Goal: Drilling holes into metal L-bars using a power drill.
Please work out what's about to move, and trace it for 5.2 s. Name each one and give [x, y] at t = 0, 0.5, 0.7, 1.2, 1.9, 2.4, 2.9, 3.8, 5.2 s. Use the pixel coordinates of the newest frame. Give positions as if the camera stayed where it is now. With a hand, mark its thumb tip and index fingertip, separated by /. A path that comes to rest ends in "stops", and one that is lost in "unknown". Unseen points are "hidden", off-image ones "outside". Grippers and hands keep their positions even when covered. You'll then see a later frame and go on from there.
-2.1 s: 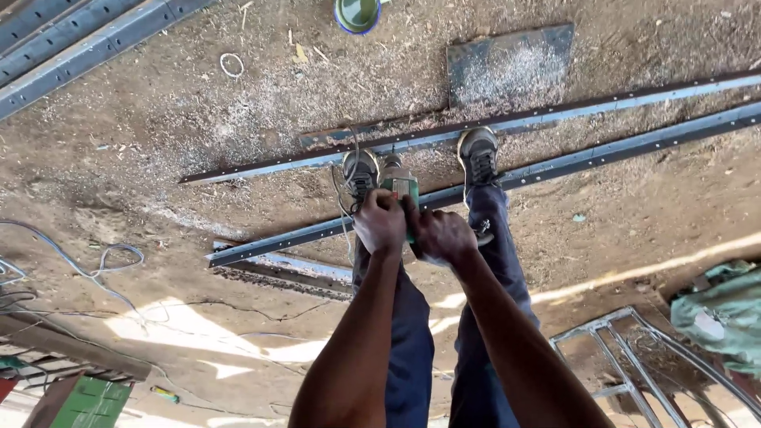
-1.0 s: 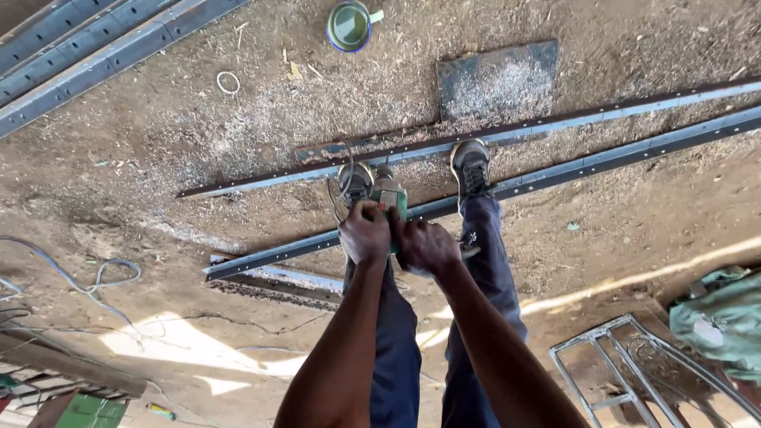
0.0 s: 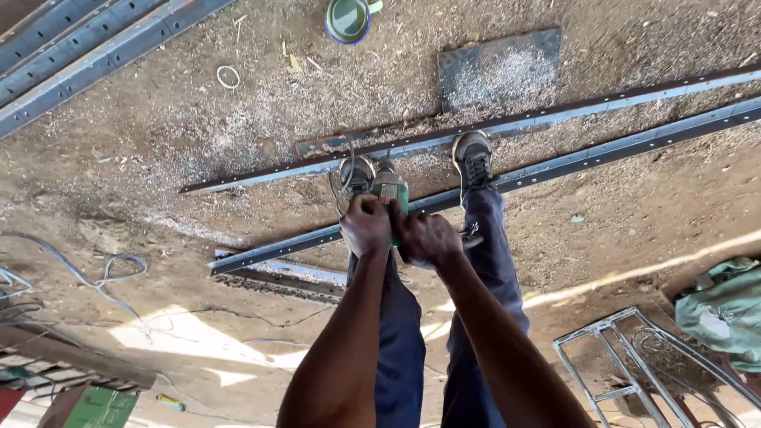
left hand: [372, 204]/[380, 202] [370, 203]/[377, 203] [369, 202]/[376, 203] [368, 203]/[375, 202] [367, 201]/[375, 201] [368, 201]/[376, 199] [369, 203]/[376, 201] [369, 204]/[377, 202] [419, 188]/[401, 205]

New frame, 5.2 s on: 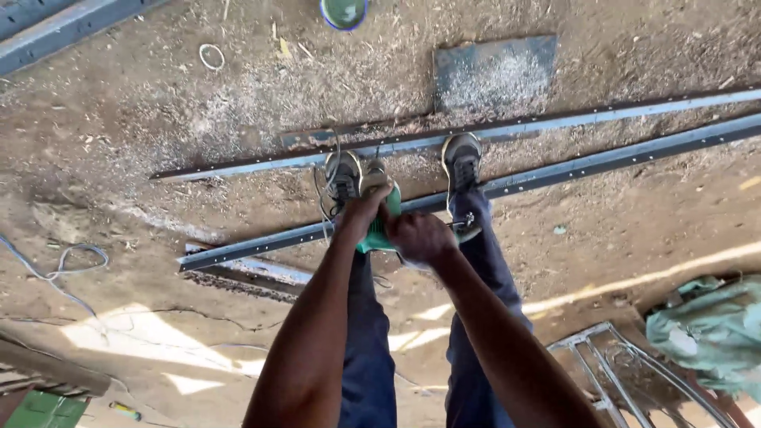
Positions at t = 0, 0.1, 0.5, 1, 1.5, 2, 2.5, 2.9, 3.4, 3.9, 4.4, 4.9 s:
green corded power drill: [383, 209] [382, 213] [378, 208] [377, 226] [421, 227] [421, 216] [420, 215] [415, 215] [417, 205] [409, 201] [419, 204] [419, 203]
left hand: [405, 184]/[386, 203] [408, 180]/[385, 199] [399, 179]/[371, 200] [398, 207]/[373, 215] [433, 197]/[422, 203] [436, 182]/[426, 188] [436, 186]/[425, 190] [423, 188]/[405, 192] [394, 213]/[399, 208] [384, 211]/[393, 208] [422, 208]/[419, 206] [416, 205]/[417, 202]
right hand: [388, 229]/[388, 210] [389, 232]/[391, 208] [382, 230]/[385, 229] [399, 275]/[391, 232] [445, 273]/[435, 222] [443, 248]/[437, 203] [444, 251]/[437, 207] [435, 249]/[429, 204] [438, 251]/[430, 207] [433, 242]/[423, 208] [440, 246]/[436, 230] [443, 244]/[435, 226]

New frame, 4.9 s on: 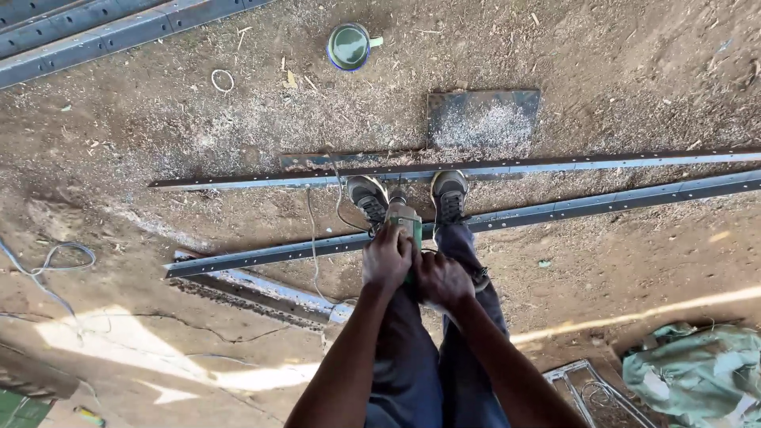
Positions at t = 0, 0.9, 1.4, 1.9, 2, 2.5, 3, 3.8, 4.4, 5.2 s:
right hand: [424, 273]/[418, 255] [419, 271]/[417, 250] [420, 267]/[420, 254] [419, 262]/[420, 251] [419, 263]/[420, 250] [419, 262]/[420, 247] [416, 261]/[419, 246] [413, 262]/[417, 248] [411, 264]/[409, 233] [411, 254]/[407, 234]

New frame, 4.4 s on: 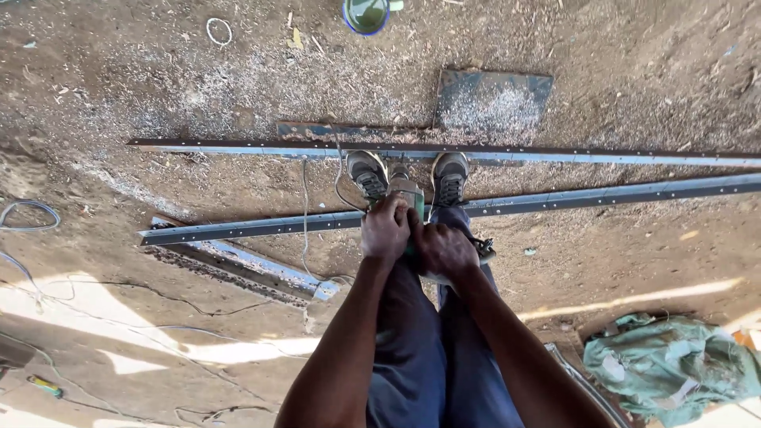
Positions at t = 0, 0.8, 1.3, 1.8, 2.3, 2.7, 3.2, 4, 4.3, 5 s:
green corded power drill: [409, 206] [407, 202] [421, 205] [408, 212] [405, 208] [405, 208] [396, 216] [406, 212] stops
left hand: [401, 208]/[404, 208] [403, 204]/[405, 205] [417, 204]/[422, 202] [414, 206]/[404, 213] [410, 208]/[400, 210] [410, 208]/[396, 208] [398, 218]/[382, 227] [409, 216]/[391, 215] [407, 214]/[391, 216] [404, 213]/[387, 217]
right hand: [418, 248]/[417, 216] [420, 238]/[417, 217] [424, 250]/[430, 215] [401, 256]/[418, 219] [406, 256]/[423, 218] [411, 262]/[427, 215] [410, 273]/[413, 242] [426, 275]/[423, 250] [422, 270]/[418, 245] [413, 272]/[419, 251]

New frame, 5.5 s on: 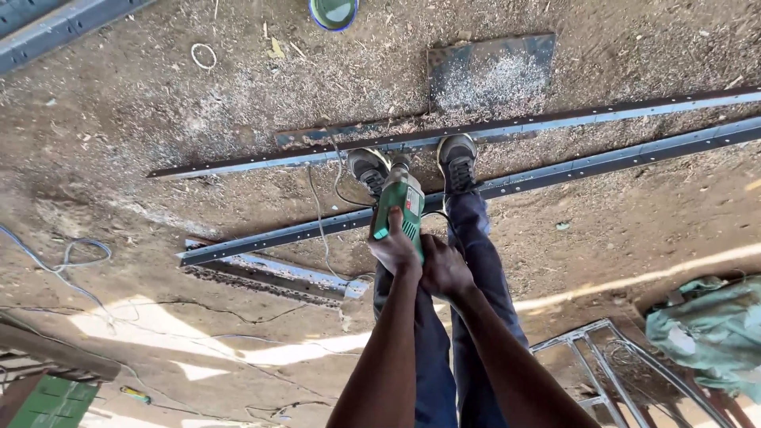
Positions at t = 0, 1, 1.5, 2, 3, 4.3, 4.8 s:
green corded power drill: [398, 207] [399, 207] [406, 203] [409, 205] [394, 198] [429, 251] [444, 216]
left hand: [395, 210]/[382, 207] [399, 214]/[383, 219] [404, 214]/[384, 223] [404, 209]/[384, 219] [387, 198]/[386, 203] [432, 255]/[413, 240] [453, 219]/[428, 211]
right hand: [422, 267]/[419, 244] [413, 267]/[418, 249] [422, 265]/[424, 247] [420, 260]/[424, 245] [416, 256]/[415, 237] [436, 298]/[448, 275] [459, 264]/[463, 246]

